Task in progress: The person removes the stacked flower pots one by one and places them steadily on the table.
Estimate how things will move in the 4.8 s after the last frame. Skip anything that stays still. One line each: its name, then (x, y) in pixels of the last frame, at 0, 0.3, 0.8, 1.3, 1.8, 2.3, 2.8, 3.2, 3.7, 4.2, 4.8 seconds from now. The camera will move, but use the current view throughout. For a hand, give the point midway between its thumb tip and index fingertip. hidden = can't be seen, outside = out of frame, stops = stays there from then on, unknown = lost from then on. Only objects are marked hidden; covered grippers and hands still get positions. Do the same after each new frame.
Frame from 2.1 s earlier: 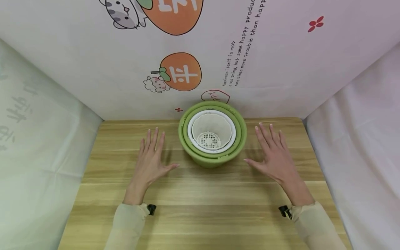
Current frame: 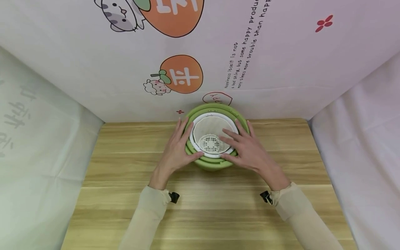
small cream flower pot: (213, 135) (214, 135) (214, 134) (215, 134) (214, 133) (214, 132) (217, 130) (219, 127) (225, 123) (236, 119) (252, 115)
right hand: (224, 147) (228, 153) (228, 152) (227, 152) (226, 151) (227, 149) (230, 145) (232, 143) (240, 140) (250, 136) (266, 131)

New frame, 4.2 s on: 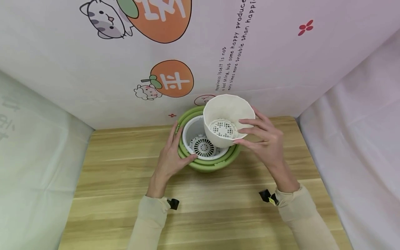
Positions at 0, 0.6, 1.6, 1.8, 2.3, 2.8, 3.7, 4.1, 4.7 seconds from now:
small cream flower pot: (227, 121) (243, 116) (268, 114) (270, 115) (270, 118) (269, 123) (269, 128) (268, 130) (267, 131)
right hand: (241, 137) (256, 131) (279, 128) (280, 128) (278, 132) (276, 136) (278, 140) (275, 141) (274, 141)

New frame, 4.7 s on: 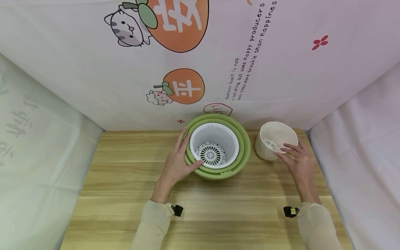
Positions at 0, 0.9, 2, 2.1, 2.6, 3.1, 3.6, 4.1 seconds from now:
right hand: (283, 152) (282, 152) (261, 149) (258, 149) (244, 152) (240, 153) (234, 155) (233, 155)

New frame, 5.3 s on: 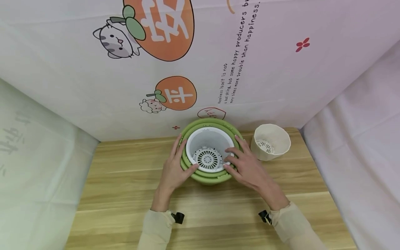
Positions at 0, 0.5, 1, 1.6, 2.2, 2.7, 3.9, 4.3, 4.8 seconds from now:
white round-rimmed flower pot: (210, 150) (210, 150) (210, 149) (212, 150) (213, 149) (213, 148) (213, 145) (215, 144) (216, 143)

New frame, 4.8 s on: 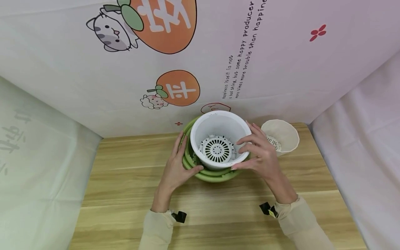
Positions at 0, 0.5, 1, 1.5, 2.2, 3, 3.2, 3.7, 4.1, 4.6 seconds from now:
white round-rimmed flower pot: (221, 141) (222, 139) (223, 137) (227, 136) (240, 135) (255, 137) (257, 137) (263, 137) (270, 138) (280, 141)
right hand: (241, 163) (243, 162) (246, 161) (252, 161) (264, 162) (278, 161) (280, 161) (285, 161) (294, 163) (302, 167)

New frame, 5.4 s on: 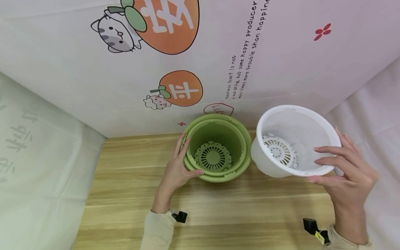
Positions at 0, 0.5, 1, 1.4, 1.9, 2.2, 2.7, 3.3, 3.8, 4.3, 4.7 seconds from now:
white round-rimmed flower pot: (294, 142) (302, 143) (297, 148) (292, 153) (290, 157) (287, 161) (282, 162) (282, 161) (281, 160) (276, 162) (273, 163)
right hand: (318, 170) (324, 170) (318, 173) (313, 178) (309, 180) (305, 184) (299, 185) (299, 184) (293, 181) (286, 182) (283, 183)

